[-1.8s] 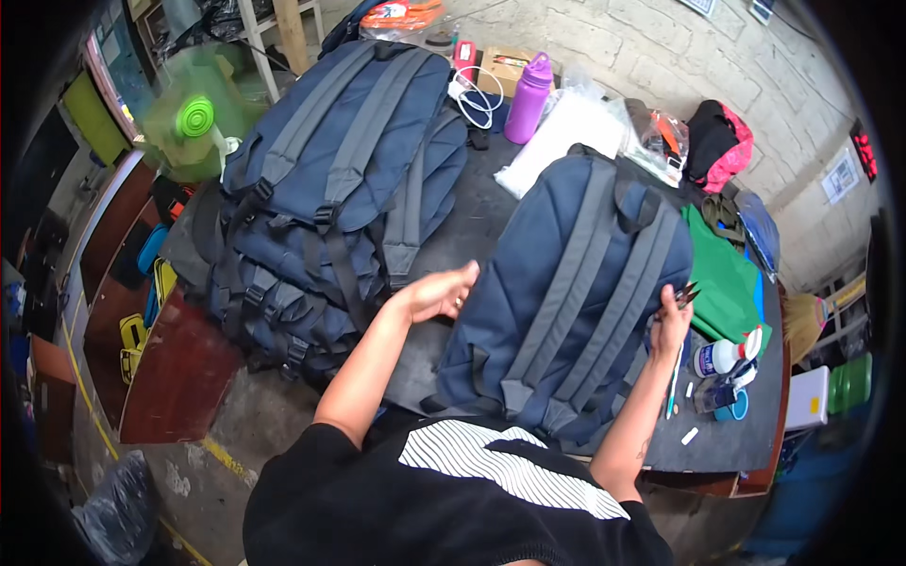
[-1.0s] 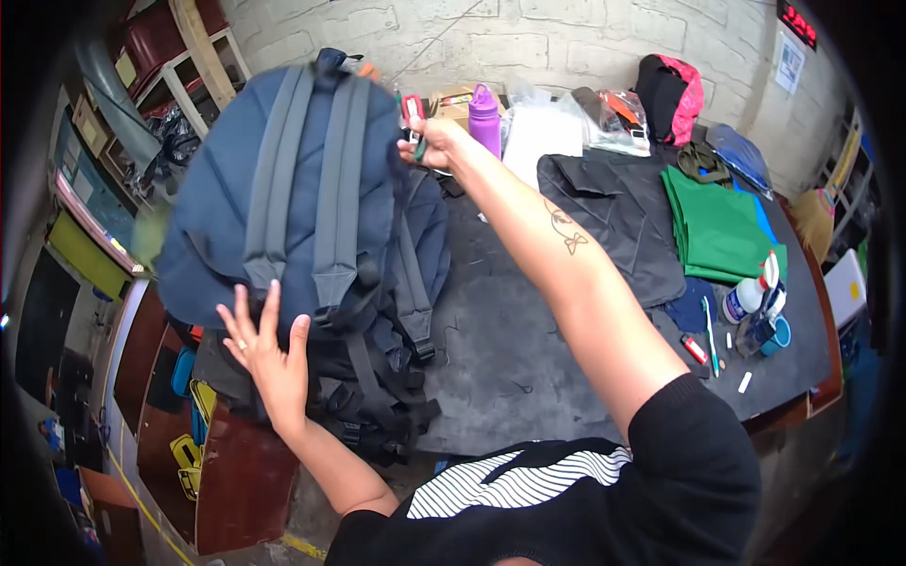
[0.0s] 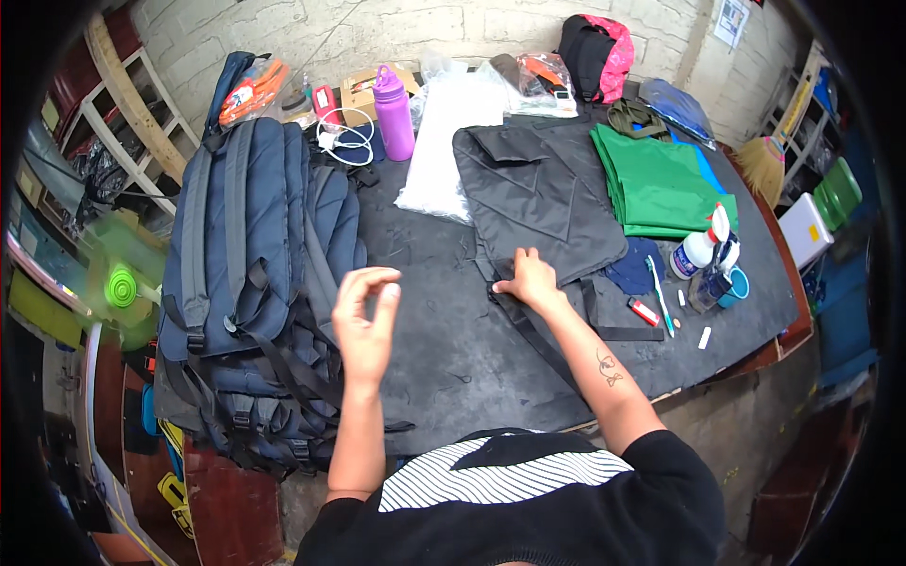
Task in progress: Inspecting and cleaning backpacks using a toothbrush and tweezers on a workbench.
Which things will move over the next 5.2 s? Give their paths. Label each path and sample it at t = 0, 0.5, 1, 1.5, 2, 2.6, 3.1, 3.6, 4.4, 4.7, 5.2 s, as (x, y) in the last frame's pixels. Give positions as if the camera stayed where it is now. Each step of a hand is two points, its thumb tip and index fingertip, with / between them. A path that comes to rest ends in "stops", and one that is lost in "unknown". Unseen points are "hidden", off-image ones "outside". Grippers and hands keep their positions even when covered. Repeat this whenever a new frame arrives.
black inside-out backpack: (538, 205) (539, 209) (580, 157) (535, 239) (507, 315) (494, 319) (484, 311) (490, 306) (508, 312) (496, 300) (500, 308)
green-handled thread snips: hidden hidden hidden (711, 287) (588, 246) (509, 222) (509, 221) (507, 179) (570, 176) (552, 173) (535, 170)
left hand: (394, 288)/(395, 278) (498, 258)/(498, 257) (513, 153)/(506, 148) (438, 327)/(409, 270) (474, 211)/(479, 200) (477, 222)/(468, 219) (425, 198)/(426, 204) (454, 183)/(451, 188) (482, 204)/(467, 191) (453, 166)/(442, 171) (500, 159)/(499, 165)
right hand: (498, 289)/(520, 261) (605, 227)/(625, 227) (648, 159)/(658, 141) (677, 296)/(702, 262) (566, 246)/(569, 238) (509, 228)/(507, 209) (508, 226)/(509, 207) (504, 176)/(517, 169) (548, 173)/(567, 168) (531, 183)/(538, 174) (526, 174)/(543, 164)

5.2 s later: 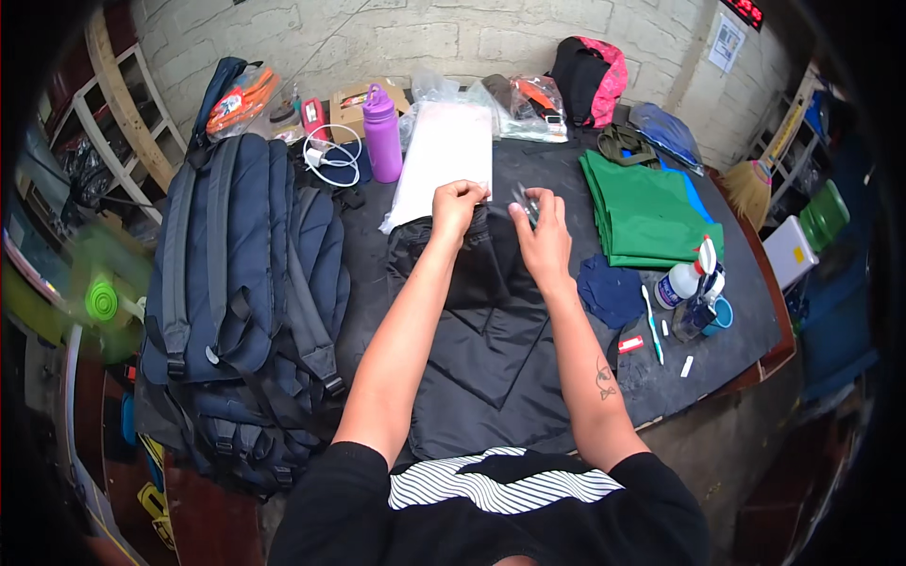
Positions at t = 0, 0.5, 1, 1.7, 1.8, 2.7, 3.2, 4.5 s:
green-handled thread snips: (525, 202) (499, 205) (542, 279) (550, 290) (549, 292) (456, 232) (456, 236) (451, 225)
left hand: (489, 189)/(488, 194) (488, 182)/(488, 193) (410, 246)/(391, 254) (424, 221)/(428, 211) (426, 239)/(426, 232) (428, 235)/(429, 236) (436, 234)/(434, 234) (423, 228)/(423, 226)
right hand: (517, 207)/(534, 197) (498, 206)/(512, 205) (530, 273)/(541, 268) (540, 285)/(546, 279) (539, 287)/(545, 281) (453, 236)/(460, 225) (454, 243)/(460, 237) (456, 226)/(463, 224)

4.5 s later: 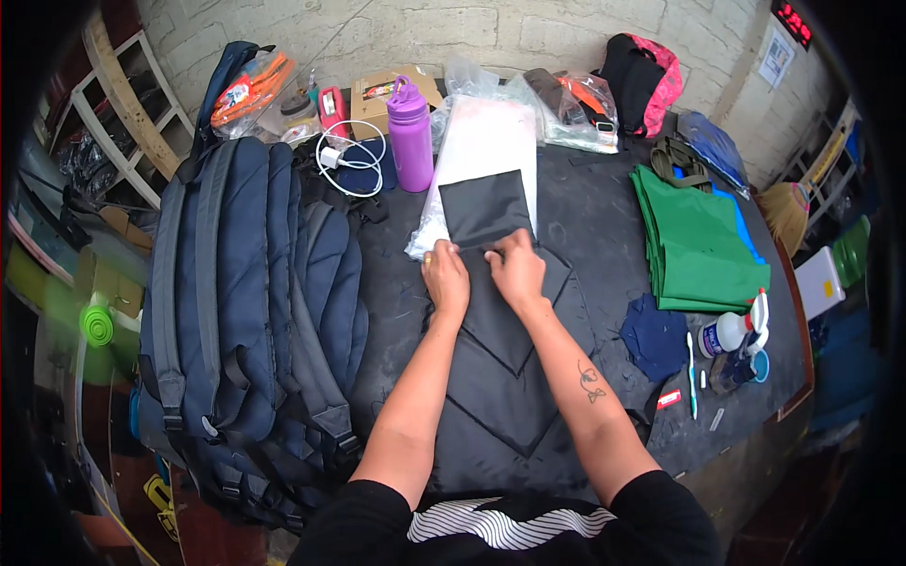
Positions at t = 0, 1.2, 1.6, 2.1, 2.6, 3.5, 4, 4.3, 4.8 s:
black inside-out backpack: (507, 368) (507, 369) (506, 372) (512, 372) (547, 307) (553, 304) (554, 305) (555, 307) (562, 316)
green-handled thread snips: (490, 250) (532, 259) (527, 257) (612, 360) (633, 332) (488, 366) (483, 368) (514, 368) (510, 348)
left hand: (458, 250)/(457, 248) (511, 238)/(510, 241) (512, 239)/(511, 243) (427, 357)/(412, 335) (482, 340)/(470, 308) (452, 365)/(454, 362) (453, 366)/(451, 364) (442, 321)/(445, 312) (467, 325)/(470, 325)
right hand: (496, 253)/(504, 250) (533, 267)/(541, 256) (527, 263)/(532, 260) (598, 360)/(611, 353) (611, 333)/(628, 317) (490, 376)/(492, 362) (486, 375)/(487, 363) (506, 370)/(512, 355) (507, 350)/(514, 342)

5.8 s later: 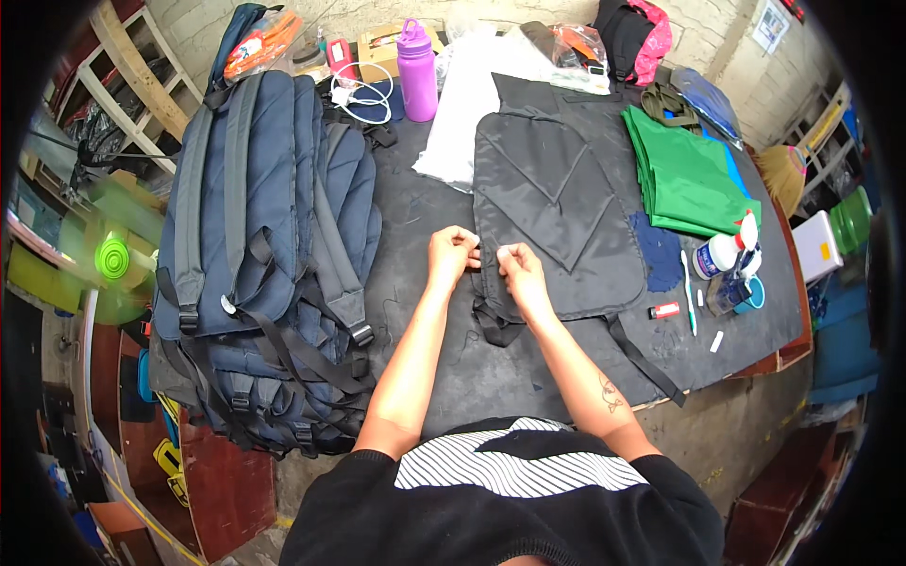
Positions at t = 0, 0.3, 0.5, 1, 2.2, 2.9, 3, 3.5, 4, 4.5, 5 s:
black inside-out backpack: (555, 216) (555, 216) (555, 216) (558, 215) (555, 217) (543, 245) (552, 263) (555, 268) (553, 266) (552, 289) (560, 292)
green-handled thread snips: (503, 265) (492, 247) (496, 247) (498, 275) (498, 278) (533, 280) (531, 292) (488, 237) (498, 234) (510, 268) (494, 197)
left hand: (475, 235)/(476, 239) (474, 230)/(477, 234) (471, 229)/(475, 234) (476, 233)/(480, 240) (477, 246)/(480, 248) (474, 208)/(471, 213) (474, 216)/(472, 227) (465, 217)/(464, 231) (465, 218)/(468, 226) (472, 201)/(470, 201) (470, 180)/(472, 186)
right hand: (499, 256)/(501, 255) (501, 254)/(507, 245) (499, 249)/(504, 244) (498, 259)/(493, 269) (495, 259)/(488, 269) (531, 271)/(533, 268) (522, 287)/(525, 282) (492, 243)/(496, 232) (498, 240)/(503, 228) (508, 276)/(521, 261) (500, 207)/(506, 196)

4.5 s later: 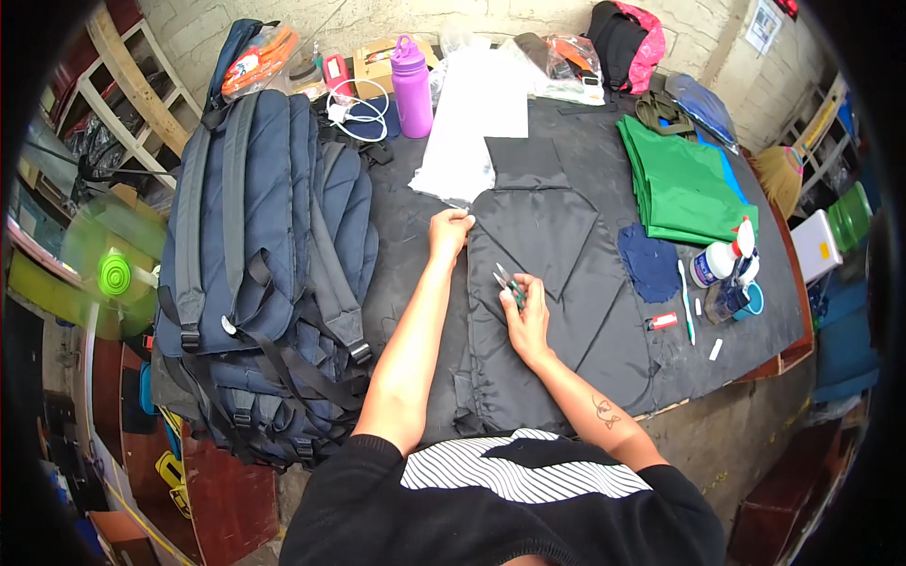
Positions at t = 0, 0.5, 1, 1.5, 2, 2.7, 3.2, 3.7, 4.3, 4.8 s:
black inside-out backpack: (552, 304) (558, 307) (518, 301) (524, 297) (534, 304) (534, 312) (532, 314) (517, 310) stops
green-handled thread snips: (510, 284) (494, 214) (557, 213) (611, 290) (605, 291) (597, 218) (592, 212) (609, 267) (593, 265) hidden
left hand: (472, 217)/(470, 217) (470, 197)/(472, 203) (452, 219)/(438, 198) (453, 143)/(478, 166) (568, 197)/(565, 191) (571, 178)/(567, 181) (569, 168)/(564, 177) (564, 237)/(568, 240) (585, 230)/(577, 230) (583, 238)/(581, 236)
right hand: (508, 292)/(521, 277) (499, 223)/(505, 212) (553, 223)/(571, 211) (601, 289)/(610, 284) (595, 286)/(603, 284) (592, 216)/(601, 213) (584, 201)/(591, 205) (590, 283)/(606, 262) (587, 258)/(597, 261) (631, 259)/(629, 263)

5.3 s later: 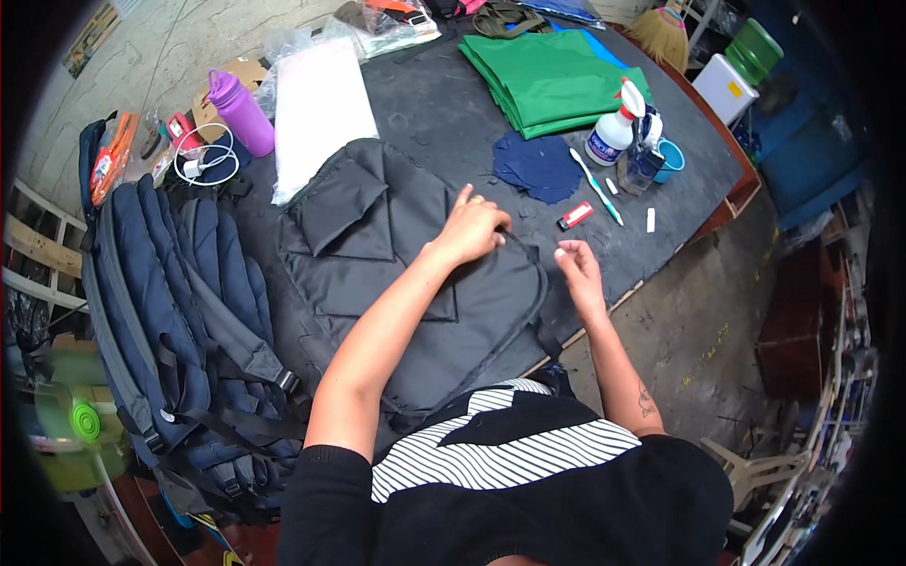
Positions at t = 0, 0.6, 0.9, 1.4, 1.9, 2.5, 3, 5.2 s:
green-handled thread snips: hidden (556, 237) (563, 247) (554, 260) (550, 253) (549, 224) (538, 241) (503, 220)
left hand: (496, 246)/(504, 230) (537, 255)/(534, 247) (533, 244)/(528, 241) (528, 237)/(527, 229) (518, 238)/(529, 228) (509, 241)/(514, 227) (503, 200)/(497, 201) (481, 230)/(472, 192)
right hand: (553, 256)/(559, 246) (543, 248)/(551, 228) (553, 251)/(562, 238) (552, 264)/(558, 251) (538, 266)/(553, 240) (523, 240)/(540, 217) (533, 220)/(531, 214) (500, 221)/(509, 215)

